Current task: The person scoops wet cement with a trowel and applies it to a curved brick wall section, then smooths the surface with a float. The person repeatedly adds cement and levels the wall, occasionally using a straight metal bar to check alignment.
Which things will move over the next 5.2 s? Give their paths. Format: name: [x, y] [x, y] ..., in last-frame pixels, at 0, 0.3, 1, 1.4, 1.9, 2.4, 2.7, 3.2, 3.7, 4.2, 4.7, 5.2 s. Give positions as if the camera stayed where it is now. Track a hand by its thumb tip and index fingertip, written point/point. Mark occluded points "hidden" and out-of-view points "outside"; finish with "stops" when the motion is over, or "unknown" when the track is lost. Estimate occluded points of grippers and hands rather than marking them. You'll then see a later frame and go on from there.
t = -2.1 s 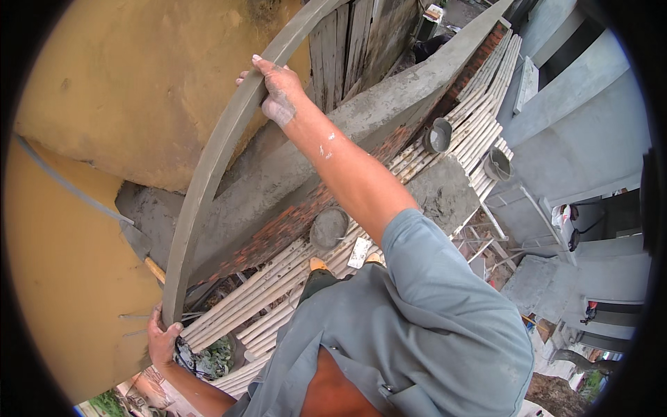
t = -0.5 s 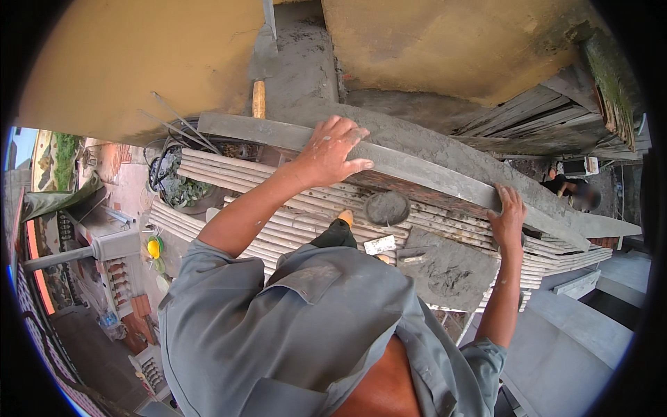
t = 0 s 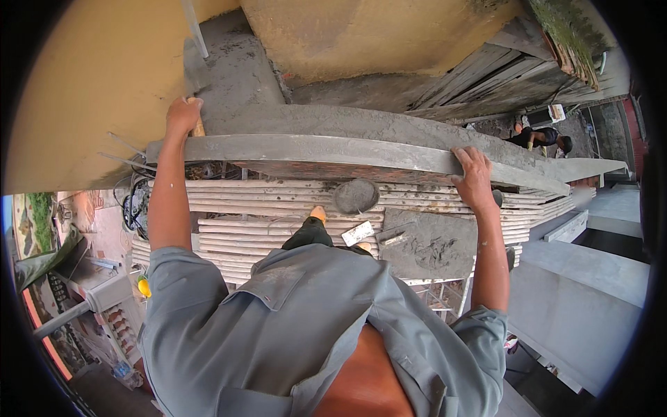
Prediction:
long metal straightedge bar: [380, 153] [405, 154] [413, 148] [398, 137] [401, 125] [402, 121] [401, 119] [410, 110] [389, 123] [363, 127] [362, 138] [352, 144]
pointed trowel with wooden handle: [194, 81] [116, 55] [287, 114] [273, 103] [286, 92] [295, 87] [289, 84] [294, 80] [299, 89] [253, 95] [251, 108] [238, 115]
left hand: [198, 100]/[187, 103] [148, 86]/[145, 90] [262, 153]/[259, 126] [255, 143]/[249, 118] [264, 131]/[258, 105] [266, 126]/[262, 101] [261, 126]/[257, 100] [271, 118]/[264, 93] [273, 125]/[266, 100] [240, 131]/[235, 105] [228, 140]/[224, 113] [216, 147]/[213, 122]
right hand: [456, 179]/[455, 150] [449, 175]/[449, 150] [445, 167]/[453, 142] [436, 159]/[444, 134] [442, 149]/[451, 125] [442, 143]/[449, 119] [439, 141]/[447, 118] [452, 133]/[459, 110] [448, 143]/[454, 119] [423, 146]/[430, 120] [414, 153]/[421, 128] [406, 156]/[412, 132]

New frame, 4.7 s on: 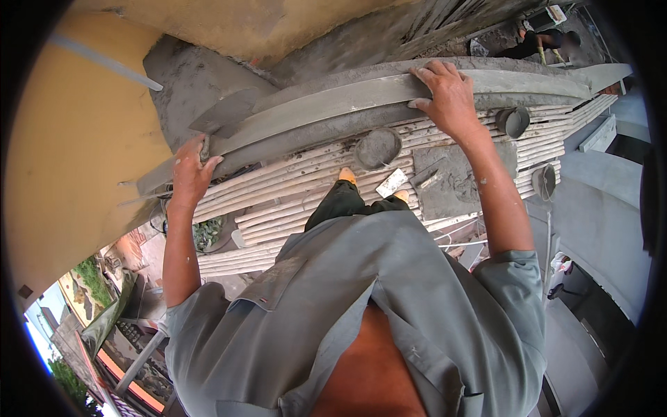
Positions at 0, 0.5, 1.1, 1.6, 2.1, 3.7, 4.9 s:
long metal straightedge bar: [354, 98] [346, 108] [379, 110] [364, 88] [370, 87] [513, 64] [513, 64]
pointed trowel with wooden handle: [221, 119] [214, 131] [234, 130] [199, 125] [191, 137] [452, 145] [352, 156]
left hand: [214, 159]/[199, 136] [206, 170]/[193, 148] [221, 171]/[208, 149] [199, 165]/[183, 145] [201, 155]/[186, 144] [430, 174]/[425, 162] [345, 178]/[335, 170]
right hand: [414, 102]/[412, 71] [406, 109]/[403, 79] [433, 117]/[430, 83] [406, 100]/[407, 72] [470, 97]/[489, 70] [442, 270]/[440, 274] [449, 260]/[446, 266]

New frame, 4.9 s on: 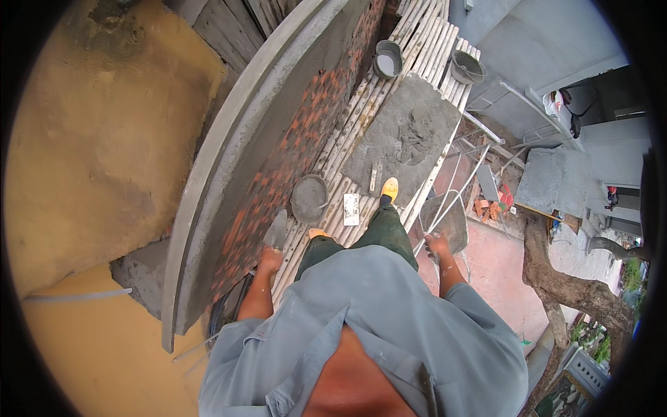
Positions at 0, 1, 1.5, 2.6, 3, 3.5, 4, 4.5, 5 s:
pointed trowel with wooden handle: [275, 234] [347, 126] [331, 156] [344, 98] [381, 107] [421, 110] [420, 94] [463, 93] [458, 42]
left hand: [282, 253]/[275, 252] [352, 149]/[337, 146] [341, 174]/[327, 176] [357, 106]/[349, 114] [396, 113]/[395, 118] [433, 110]/[430, 117] [430, 86]/[427, 98] [471, 82]/[472, 89] [467, 38]/[465, 47]
right hand: [425, 232]/[427, 239] [483, 204]/[481, 210] [497, 164]/[500, 168] [489, 73]/[495, 82] [463, 19]/[466, 22] [455, 4]/[457, 7] outside [401, 1]/[400, 2] outside

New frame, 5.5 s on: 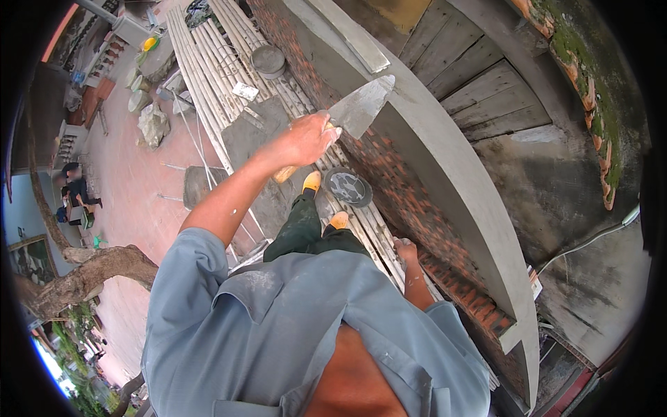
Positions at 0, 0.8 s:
pointed trowel with wooden handle: [354, 112] [421, 165]
left hand: [336, 132]/[324, 118] [397, 181]/[382, 174]

